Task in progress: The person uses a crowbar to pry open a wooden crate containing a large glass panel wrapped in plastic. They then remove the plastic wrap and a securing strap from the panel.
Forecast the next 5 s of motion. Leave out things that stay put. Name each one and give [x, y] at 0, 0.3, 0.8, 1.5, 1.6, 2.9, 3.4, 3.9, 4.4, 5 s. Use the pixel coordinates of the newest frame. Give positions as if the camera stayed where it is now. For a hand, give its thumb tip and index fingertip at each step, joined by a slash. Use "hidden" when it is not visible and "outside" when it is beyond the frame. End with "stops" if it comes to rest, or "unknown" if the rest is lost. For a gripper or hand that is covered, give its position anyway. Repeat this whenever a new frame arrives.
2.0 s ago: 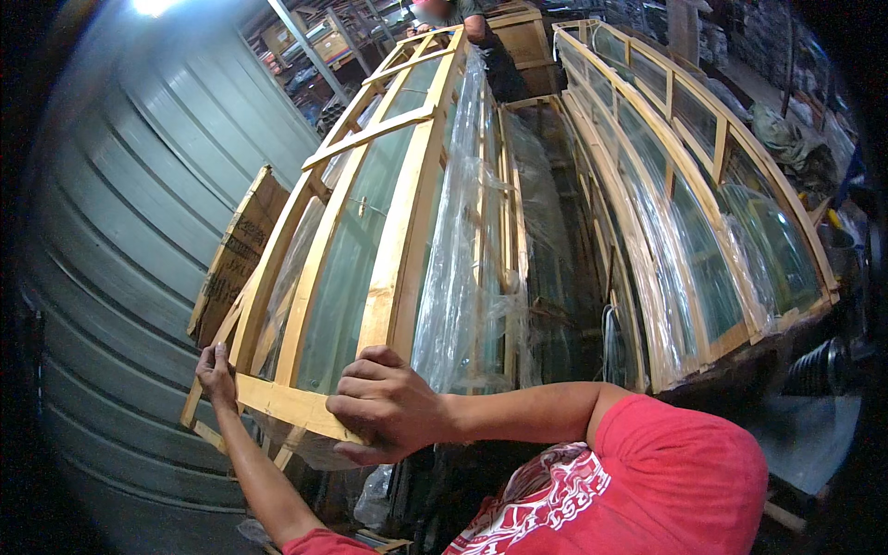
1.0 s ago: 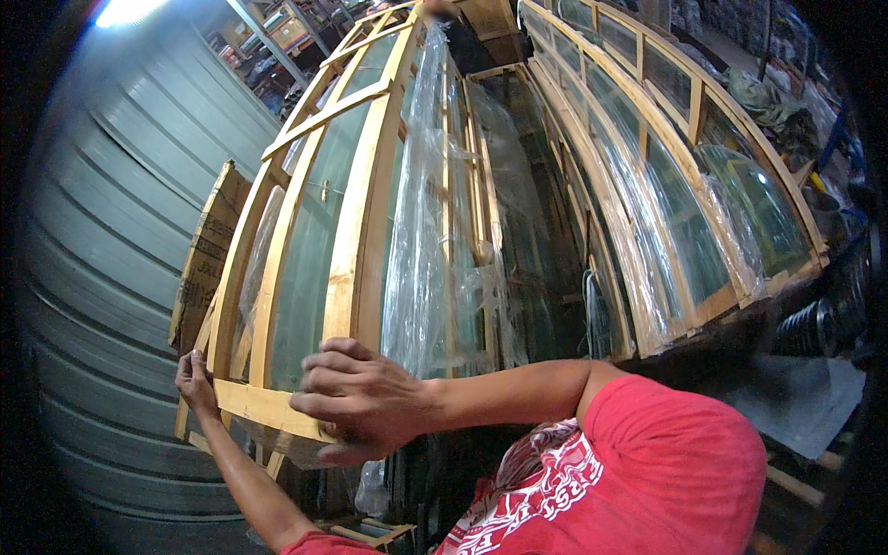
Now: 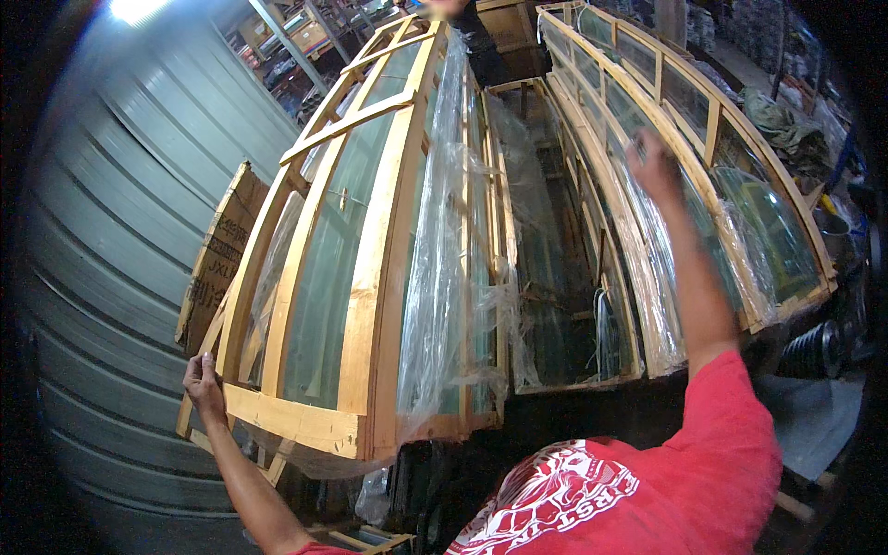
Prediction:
right hand: [630, 142]/[638, 130] [678, 141]/[690, 127] [682, 156]/[687, 147] stops

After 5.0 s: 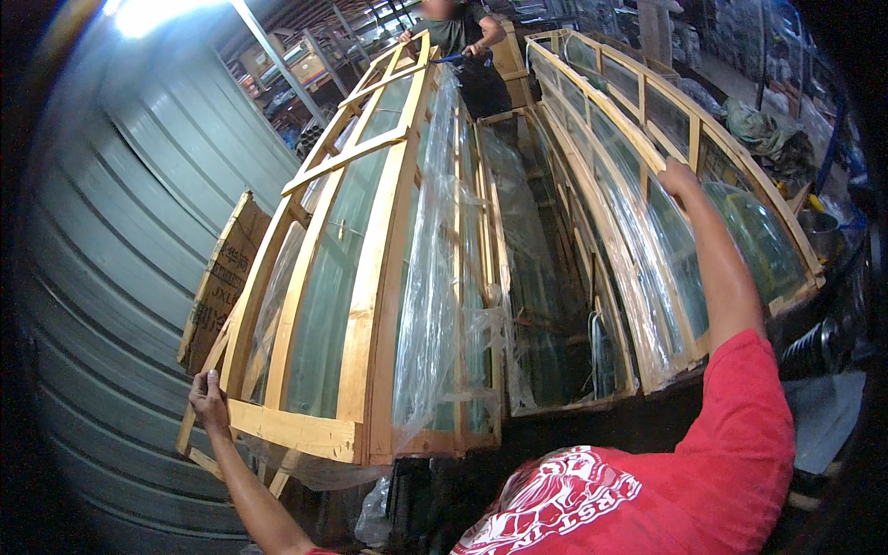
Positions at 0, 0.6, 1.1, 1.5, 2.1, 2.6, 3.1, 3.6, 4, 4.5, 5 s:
left hand: [208, 368]/[215, 376] [208, 369]/[216, 376] [211, 370]/[217, 377] [212, 370]/[220, 376] [212, 370]/[220, 376] [212, 369]/[220, 376] [211, 369]/[219, 376] [211, 374]/[219, 378] [213, 376]/[220, 380] [193, 390]/[201, 386] [340, 439]/[320, 419]
right hand: [665, 173]/[670, 168] [665, 173]/[670, 165] [664, 171]/[672, 164] [664, 172]/[673, 164] [665, 172]/[673, 162] [664, 172]/[672, 162] [664, 171]/[674, 161] [670, 172]/[679, 161] [675, 173]/[685, 161] [667, 176]/[676, 166] [625, 153]/[634, 121]

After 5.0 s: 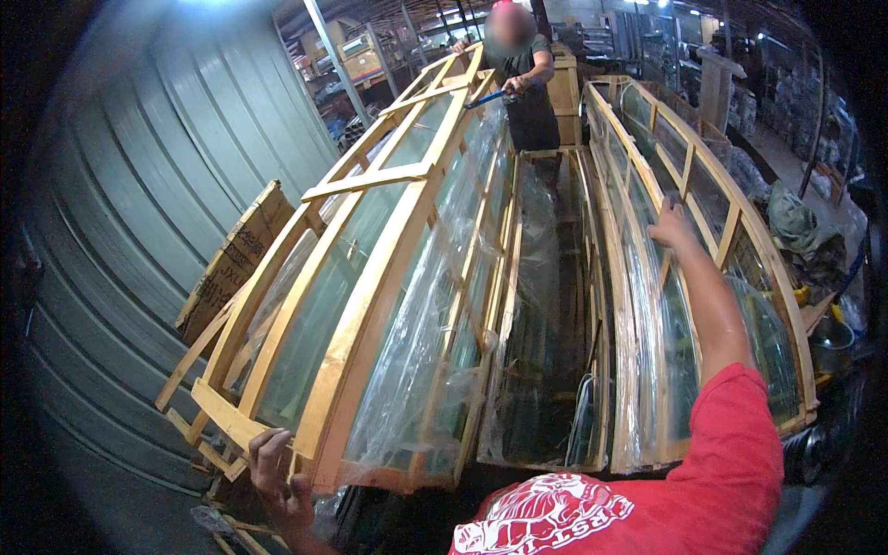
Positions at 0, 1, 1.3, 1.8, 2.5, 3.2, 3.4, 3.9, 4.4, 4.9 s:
left hand: [290, 466]/[281, 438] [297, 458]/[302, 453] stops

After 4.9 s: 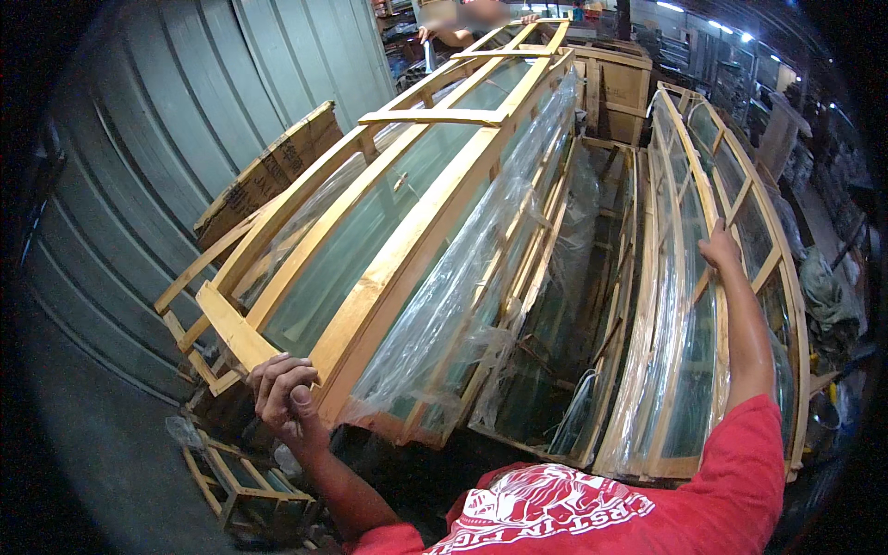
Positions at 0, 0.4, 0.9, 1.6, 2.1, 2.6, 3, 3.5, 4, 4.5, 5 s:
blue crowbar: [429, 54] [429, 54] [429, 54] [429, 54] [429, 54] [429, 54] [429, 54] [606, 56] [606, 67] [602, 192] [549, 262]
left hand: [303, 384]/[310, 375] [305, 385]/[312, 375] [307, 385]/[313, 375] [305, 383]/[312, 375] [306, 386]/[311, 375] [319, 388]/[310, 380] [276, 410]/[271, 375] [222, 417]/[239, 426] [230, 421]/[238, 407] [376, 280]/[332, 235] [563, 144]/[522, 146]
right hand: [702, 246]/[723, 219] [704, 245]/[723, 220] [704, 245]/[723, 220] [704, 245]/[723, 219] [704, 245]/[723, 220] [694, 213]/[709, 187] [630, 93]/[645, 77] [609, 63]/[619, 40] [598, 62]/[604, 58] [582, 96]/[594, 127] [546, 239]/[562, 237]

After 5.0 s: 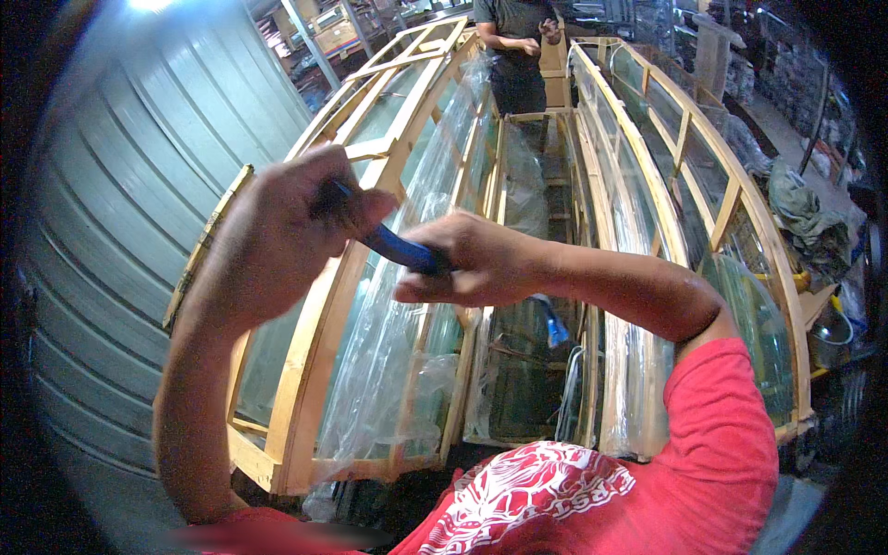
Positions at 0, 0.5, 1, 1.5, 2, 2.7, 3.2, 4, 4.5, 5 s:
blue crowbar: [479, 275] [433, 148] [504, 75] [486, 64] [492, 106] [465, 73] [481, 156] [498, 145] [451, 140] [458, 233]
slatted wooden crate lid: [358, 153] [358, 153] [311, 170] [317, 170] [318, 173] [312, 175] [317, 172] [302, 204] [287, 216] [290, 219]
left hand: [384, 205]/[346, 223] [151, 256]/[153, 238] [223, 418]/[220, 411] [232, 420]/[229, 415] [237, 425]/[234, 420] [240, 433]/[233, 423] [241, 434]/[237, 425] [274, 447]/[268, 444] [275, 441]/[267, 438] [273, 437]/[267, 436]
right hand: [414, 299]/[442, 281] [535, 156]/[536, 151] [558, 76]/[572, 66] [543, 51]/[535, 37] [546, 117]/[560, 113] [522, 56]/[528, 44] [529, 186]/[545, 187] [580, 131]/[599, 122] [538, 109]/[556, 89] [507, 266]/[526, 261]

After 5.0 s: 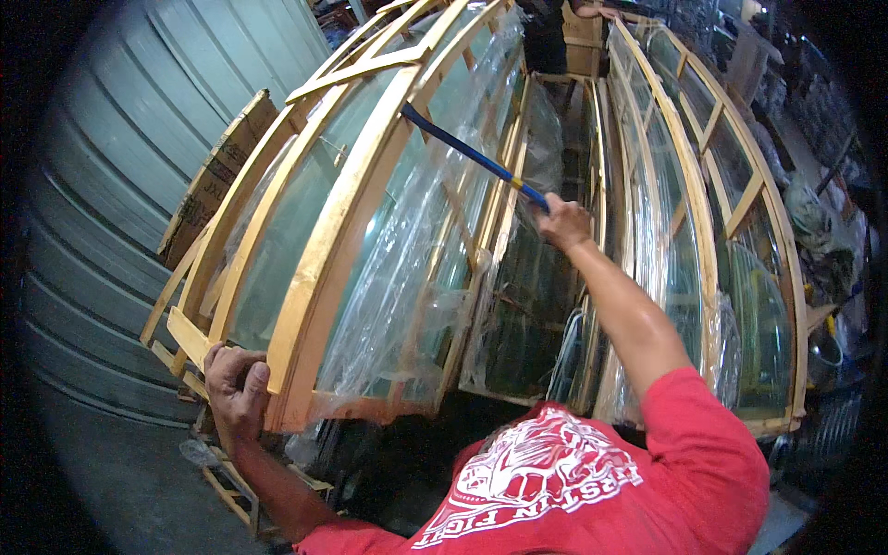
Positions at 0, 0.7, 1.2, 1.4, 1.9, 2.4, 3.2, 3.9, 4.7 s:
blue crowbar: [490, 165] [517, 93] [517, 150] [502, 181] [506, 232] [547, 305] [533, 268] [503, 220] [457, 284]
slatted wooden crate lid: [327, 111] [313, 125] [314, 115] [313, 116] [270, 162] [222, 227] [207, 246] [206, 247] [218, 257]
left hand: [269, 363]/[261, 363] [265, 361]/[263, 365] [268, 363]/[263, 363] [268, 367]/[262, 367] [243, 405]/[258, 360] [236, 399]/[250, 370] [244, 394]/[252, 371] [241, 390]/[252, 373] [234, 387]/[250, 371]
right hand: [531, 208]/[549, 208] [602, 77]/[625, 63] [590, 171]/[598, 161] [567, 217]/[573, 209] [546, 287]/[565, 291] [635, 367]/[684, 367] [641, 302]/[701, 288] [622, 207]/[681, 168] [495, 324]/[515, 322]

